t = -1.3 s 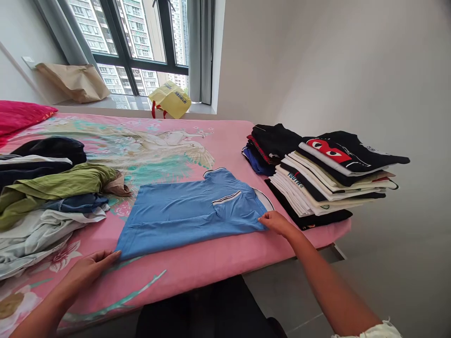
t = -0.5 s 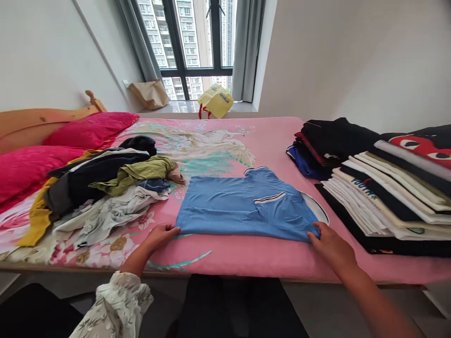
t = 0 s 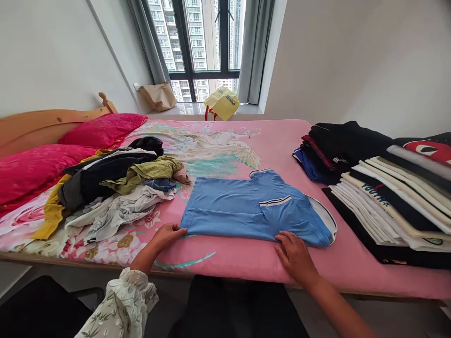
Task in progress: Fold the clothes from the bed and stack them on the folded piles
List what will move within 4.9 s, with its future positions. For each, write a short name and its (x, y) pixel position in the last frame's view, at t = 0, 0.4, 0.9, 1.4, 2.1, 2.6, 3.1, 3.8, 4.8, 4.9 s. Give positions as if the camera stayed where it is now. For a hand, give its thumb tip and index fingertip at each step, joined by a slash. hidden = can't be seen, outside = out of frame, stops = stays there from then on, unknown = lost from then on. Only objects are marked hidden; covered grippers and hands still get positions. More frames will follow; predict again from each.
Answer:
left hand: (186, 230)/(177, 235) (183, 227)/(179, 226) (202, 229)/(211, 221) (194, 216)/(199, 205) (194, 216)/(188, 220) (185, 222)/(183, 220) (200, 232)/(192, 216) (226, 227)/(223, 210) (271, 222)/(271, 206) (271, 220)/(270, 203)
right hand: (279, 245)/(276, 238) (284, 246)/(277, 237) (264, 237)/(252, 232) (239, 218)/(233, 209) (228, 222)/(233, 220) (246, 210)/(247, 211) (292, 248)/(294, 231) (262, 229)/(262, 214) (277, 207)/(279, 196) (275, 208)/(276, 197)

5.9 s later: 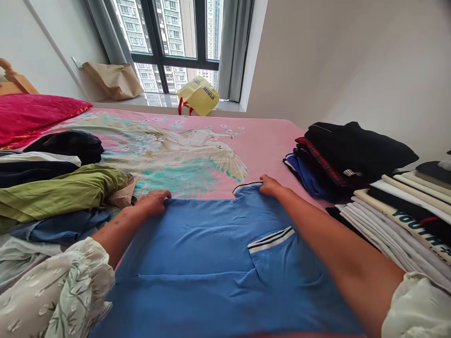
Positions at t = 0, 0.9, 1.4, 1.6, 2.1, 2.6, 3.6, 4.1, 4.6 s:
blue polo shirt: (222, 263) (231, 307) (229, 310) (237, 313) (236, 310) (235, 290) (224, 276) (231, 271) (226, 270)
left hand: (161, 205)/(171, 200) (126, 268)/(142, 263) (111, 286)/(135, 268) (123, 293)/(137, 268) (140, 296)/(148, 278) (167, 257)/(162, 235) (269, 248)/(278, 238) (281, 253)/(282, 229) (296, 263)/(285, 228)
right hand: (263, 191)/(260, 181) (307, 287)/(295, 260) (335, 309)/(316, 302) (278, 306)/(274, 285) (268, 306)/(265, 302) (286, 248)/(281, 230) (307, 219)/(303, 227) (299, 217)/(299, 220) (304, 222)/(295, 212)

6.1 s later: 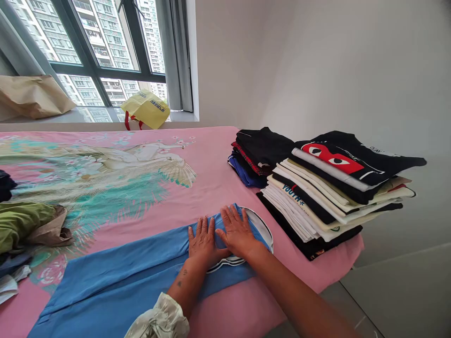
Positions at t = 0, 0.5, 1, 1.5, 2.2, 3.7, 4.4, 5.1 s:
blue polo shirt: (162, 268) (162, 268) (162, 268) (162, 268) (162, 268) (183, 268) (191, 265) (200, 260)
left hand: (229, 247)/(213, 219) (233, 249)/(213, 219) (235, 245)/(226, 224) (237, 238)/(239, 227) (231, 259)/(222, 236) (54, 300)/(51, 326) unknown
right hand: (218, 228)/(223, 211) (235, 225)/(233, 212) (286, 257)/(282, 246) (288, 257)/(283, 248) (287, 264)/(283, 253) (285, 269)/(281, 257) (286, 268)/(281, 257) (287, 262)/(283, 253)

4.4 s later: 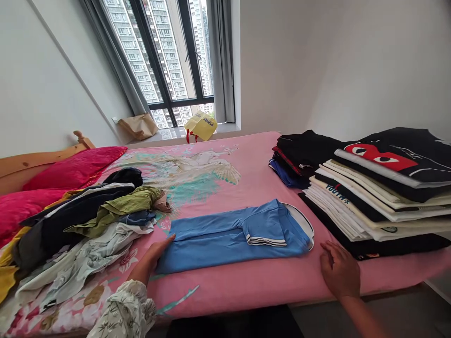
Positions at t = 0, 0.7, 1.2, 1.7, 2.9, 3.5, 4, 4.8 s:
blue polo shirt: (241, 233) (249, 228) (266, 224) (267, 224) (268, 229) (253, 260) (263, 256) (257, 256)
right hand: (326, 254)/(322, 245) (327, 248)/(324, 241) (331, 247)/(326, 238) (332, 248)/(326, 239) (329, 253)/(324, 243) (268, 254)/(259, 245) (237, 241)/(233, 229) (297, 261)/(281, 257)

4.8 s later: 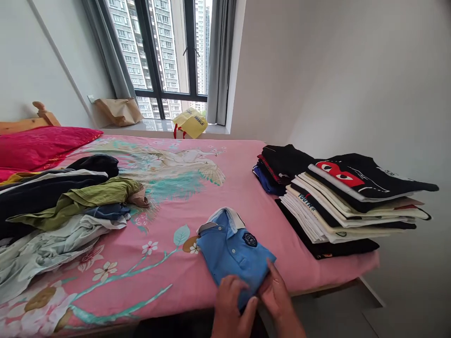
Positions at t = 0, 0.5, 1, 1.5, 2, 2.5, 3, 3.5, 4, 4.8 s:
blue polo shirt: (234, 255) (235, 275) (234, 301) (227, 229) (223, 256) (222, 254) (222, 251) stops
left hand: (253, 298)/(251, 292) (231, 305)/(228, 303) unknown
right hand: (269, 260)/(256, 257) (263, 286)/(261, 279) (272, 288)/(265, 285) (255, 249)/(254, 245) (258, 249)/(257, 246) (238, 212)/(237, 211) (237, 211)/(233, 209) (233, 212)/(229, 208) (231, 211)/(228, 210) (228, 210)/(227, 210)

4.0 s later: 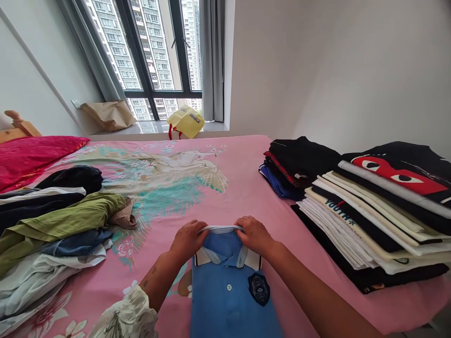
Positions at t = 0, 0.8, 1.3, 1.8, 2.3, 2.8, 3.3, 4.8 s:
blue polo shirt: (230, 289) (230, 292) (231, 290) (231, 287) (231, 289) (232, 291) (231, 289) (233, 302)
left hand: (208, 232)/(209, 232) (205, 233)/(206, 231) (192, 229)/(201, 228) (193, 233)/(202, 238) (198, 242)/(207, 239) (235, 262)/(229, 254) (199, 245)/(211, 237) (198, 276)/(193, 292)
right hand: (238, 231)/(234, 230) (235, 229)/(234, 229) (245, 222)/(239, 222) (248, 226)/(241, 229) (246, 235)/(238, 235) (245, 236)/(238, 236) (248, 237)/(239, 236) unknown

